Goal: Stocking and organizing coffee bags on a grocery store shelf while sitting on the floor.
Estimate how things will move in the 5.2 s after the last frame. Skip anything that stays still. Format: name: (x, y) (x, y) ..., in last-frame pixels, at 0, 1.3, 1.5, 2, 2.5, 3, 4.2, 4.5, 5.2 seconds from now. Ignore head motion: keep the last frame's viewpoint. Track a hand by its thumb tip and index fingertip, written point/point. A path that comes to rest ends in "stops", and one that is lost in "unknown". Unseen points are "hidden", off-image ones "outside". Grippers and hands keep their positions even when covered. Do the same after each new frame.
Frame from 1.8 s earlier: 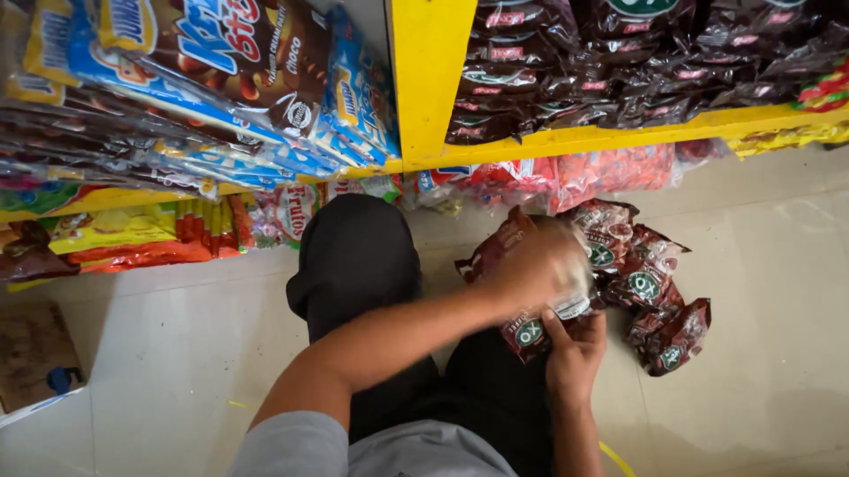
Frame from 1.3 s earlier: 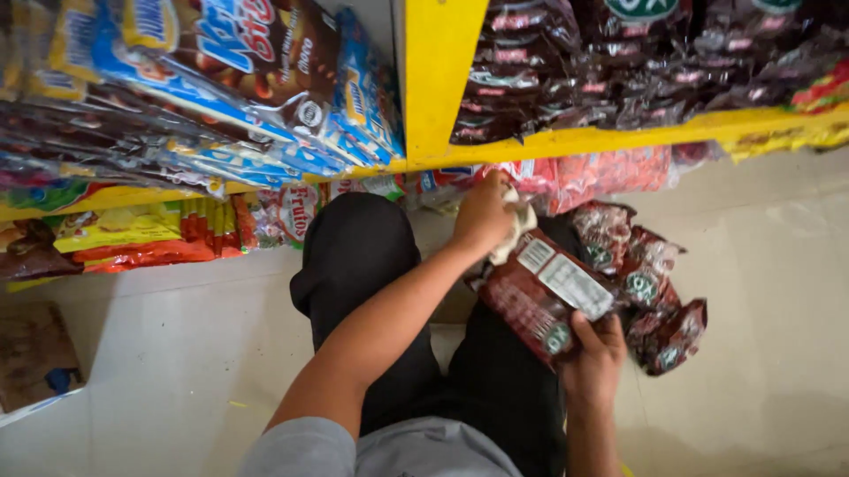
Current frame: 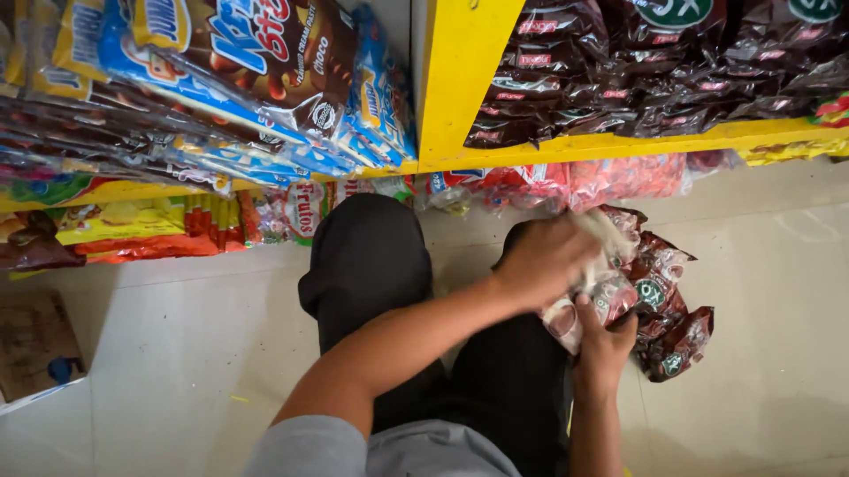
off-white wiping cloth: (600, 244) (553, 266) (559, 268) (563, 260) (556, 248) (545, 252) (617, 306) (566, 225) (560, 217)
brown XO coffee candy bag: (590, 302) (716, 11) outside outside outside hidden hidden hidden hidden
brown XO coffee candy bag: (621, 225) (621, 225) (621, 225) (621, 225) (621, 225) (597, 251) (580, 279) (570, 303) (572, 309)
left hand: (578, 262)/(597, 251) (571, 248)/(558, 215) (576, 251)/(565, 218) (580, 243)/(568, 221) (581, 268)/(564, 220) (576, 264)/(558, 221) (595, 338)/(611, 324) (558, 225)/(589, 215) (575, 222)/(578, 203)

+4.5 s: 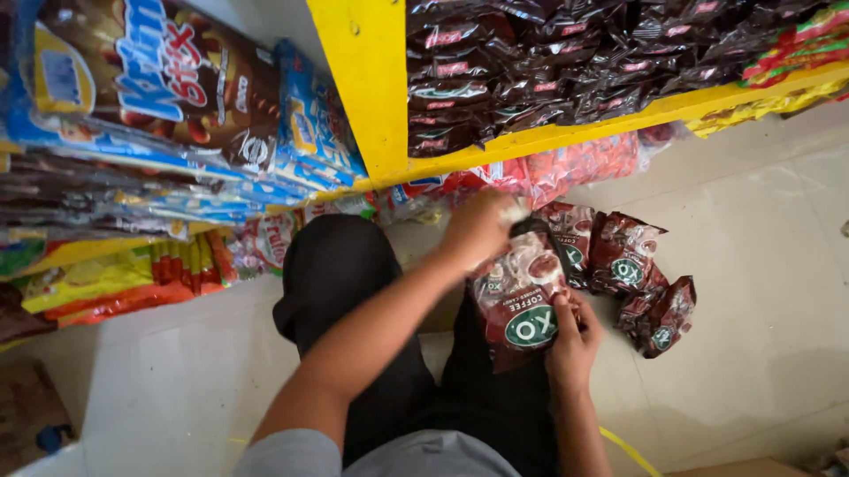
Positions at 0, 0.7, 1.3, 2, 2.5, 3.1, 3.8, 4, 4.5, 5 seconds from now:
off-white wiping cloth: (512, 216) (506, 210) (531, 249) (524, 212) (506, 216) (486, 197) (535, 231) (546, 300) (582, 304) (513, 196)
brown XO coffee candy bag: (520, 294) (523, 300) (502, 293) (555, 264) (552, 252) (538, 258) (513, 258) (518, 249) (519, 255) (534, 269)
left hand: (504, 218)/(533, 204) (520, 212)/(519, 193) (560, 288)/(560, 290) (532, 228)/(531, 204) (524, 202)/(515, 182) (493, 179)/(477, 149) (535, 263)/(544, 249) (553, 301)/(557, 276) (576, 313)/(584, 298) (512, 205)/(506, 183)
right hand: (564, 302)/(560, 290) (577, 293)/(561, 304) (576, 291)/(562, 298) (605, 277)/(593, 273) (556, 287)/(587, 261) (526, 323)/(545, 301) (515, 308)/(593, 271) (524, 316)/(609, 279) (522, 319)/(607, 283) (551, 290)/(568, 279)

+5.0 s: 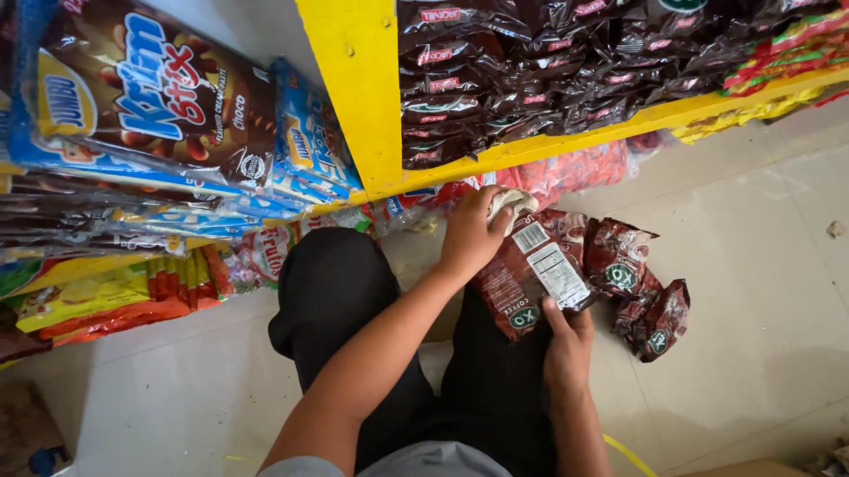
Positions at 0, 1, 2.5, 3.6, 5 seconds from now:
off-white wiping cloth: (511, 205) (565, 292) (521, 229) (519, 233) (538, 256)
brown XO coffee candy bag: (533, 276) (571, 271) outside outside outside
brown XO coffee candy bag: (618, 258) (618, 258) (618, 258) (610, 272) (517, 295)
left hand: (510, 214)/(503, 192) (568, 304)/(574, 292) (510, 244)/(513, 214) (507, 246)/(515, 219) (517, 277)/(533, 255)
right hand: (551, 296)/(566, 285) (594, 311)/(592, 294) outside (620, 288)/(619, 304) (522, 326)/(572, 285)

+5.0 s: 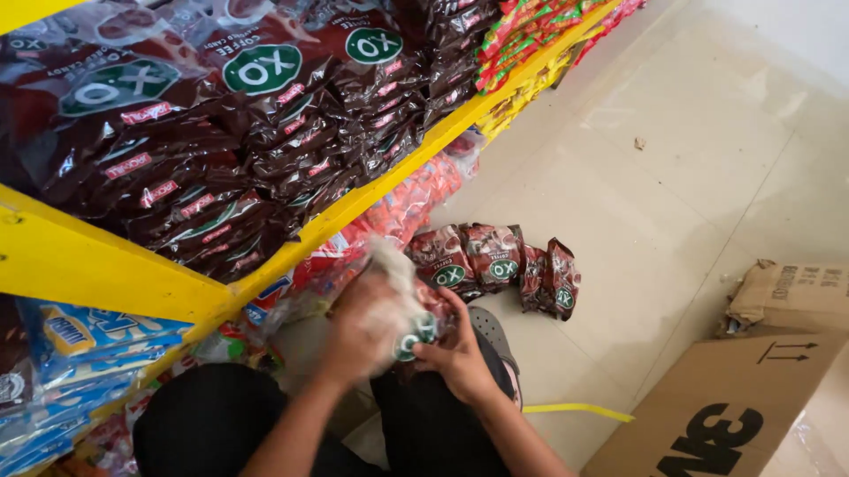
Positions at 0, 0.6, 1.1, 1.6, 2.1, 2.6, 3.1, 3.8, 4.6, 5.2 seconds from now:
off-white wiping cloth: (394, 291) (389, 284) (392, 275) (389, 274) (395, 279) (384, 277) (366, 280) (350, 290) (362, 288) (431, 312)
brown XO coffee candy bag: (414, 325) (408, 327) (409, 330) (406, 332) (417, 310) (413, 311) (410, 319) (408, 322) (409, 315) (374, 313)
left hand: (388, 321)/(389, 294) (391, 308)/(385, 277) (391, 292)/(389, 280) (393, 293)/(389, 263) (389, 300)/(380, 282) (372, 294)/(371, 277) (370, 306)/(356, 273) (369, 294)/(348, 261) (361, 289)/(356, 268) (421, 322)/(430, 310)
right hand: (422, 356)/(445, 293) (416, 358)/(434, 295) (413, 362)/(419, 311) (412, 361)/(415, 315) (428, 342)/(434, 314) (424, 339)/(431, 314) (426, 345)/(436, 316) (432, 333)/(440, 318) (431, 383)/(414, 374) (428, 355)/(433, 317)

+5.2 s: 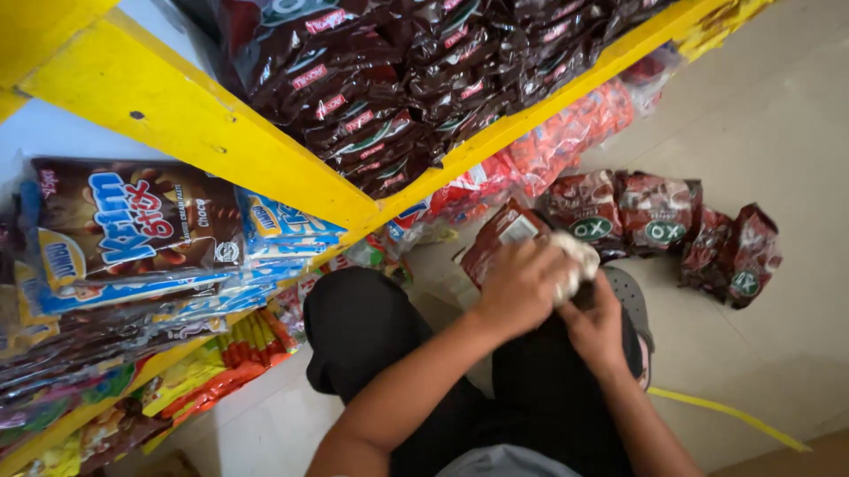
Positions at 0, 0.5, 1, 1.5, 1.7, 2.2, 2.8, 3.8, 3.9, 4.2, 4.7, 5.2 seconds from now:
off-white wiping cloth: (573, 262) (574, 279) (477, 227) (485, 217) (493, 218) (491, 225) (511, 245) (571, 282) (570, 275) (535, 251) (529, 250) (488, 241)
brown XO coffee candy bag: (511, 249) (516, 254) (555, 56) outside outside outside stops
brown XO coffee candy bag: (659, 213) (659, 213) (659, 213) (659, 213) (659, 213) (659, 213) (648, 225) (505, 257) (509, 261) (536, 280) stops
left hand: (559, 270)/(573, 260) (560, 294)/(576, 281) (482, 228)/(477, 204) (490, 217)/(483, 196) (500, 217)/(493, 197) (501, 224)/(493, 205) (524, 249)/(524, 222) (547, 312)/(559, 274) (557, 303)/(570, 269) (556, 288)/(550, 256) (538, 299)/(551, 252) (502, 228)/(502, 205)
right hand: (555, 306)/(571, 270) (553, 295)/(577, 263) (599, 97)/(619, 105) outside outside unknown

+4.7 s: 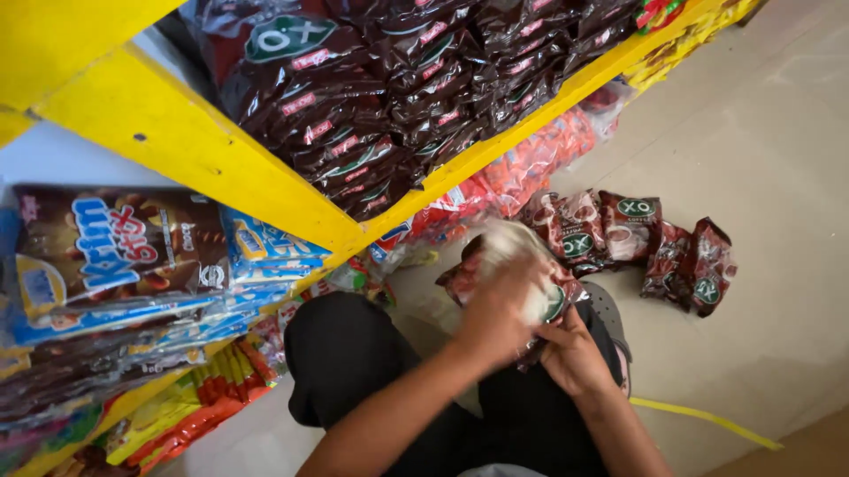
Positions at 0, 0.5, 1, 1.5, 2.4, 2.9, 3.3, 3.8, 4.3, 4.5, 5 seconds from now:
off-white wiping cloth: (515, 258) (475, 253) (549, 270) (531, 245) (545, 265) (534, 253) (466, 248) (475, 262) (449, 243) (536, 259) (487, 256)
brown XO coffee candy bag: (520, 289) (525, 290) (499, 257) (506, 275) (501, 261) (496, 265) (486, 296) (497, 313) (514, 316) (506, 314) (544, 298)
left hand: (527, 305)/(536, 259) (488, 239)/(486, 218) (537, 295)/(545, 276) (512, 283)/(521, 244) (533, 289)/(542, 261) (539, 277)/(550, 273) (467, 249)/(474, 231) (483, 256)/(476, 245) (432, 226)/(436, 211) (539, 304)/(545, 276) (508, 262)/(484, 231)
right hand: (538, 327)/(543, 298) (549, 300)/(554, 285) (519, 327)/(516, 320) (517, 308)/(542, 270) (519, 306)/(569, 259) (512, 315)/(572, 265) (517, 313)/(530, 294) (496, 324)/(488, 287) (567, 298)/(551, 273) (568, 295)/(570, 278) (576, 289)/(577, 276)

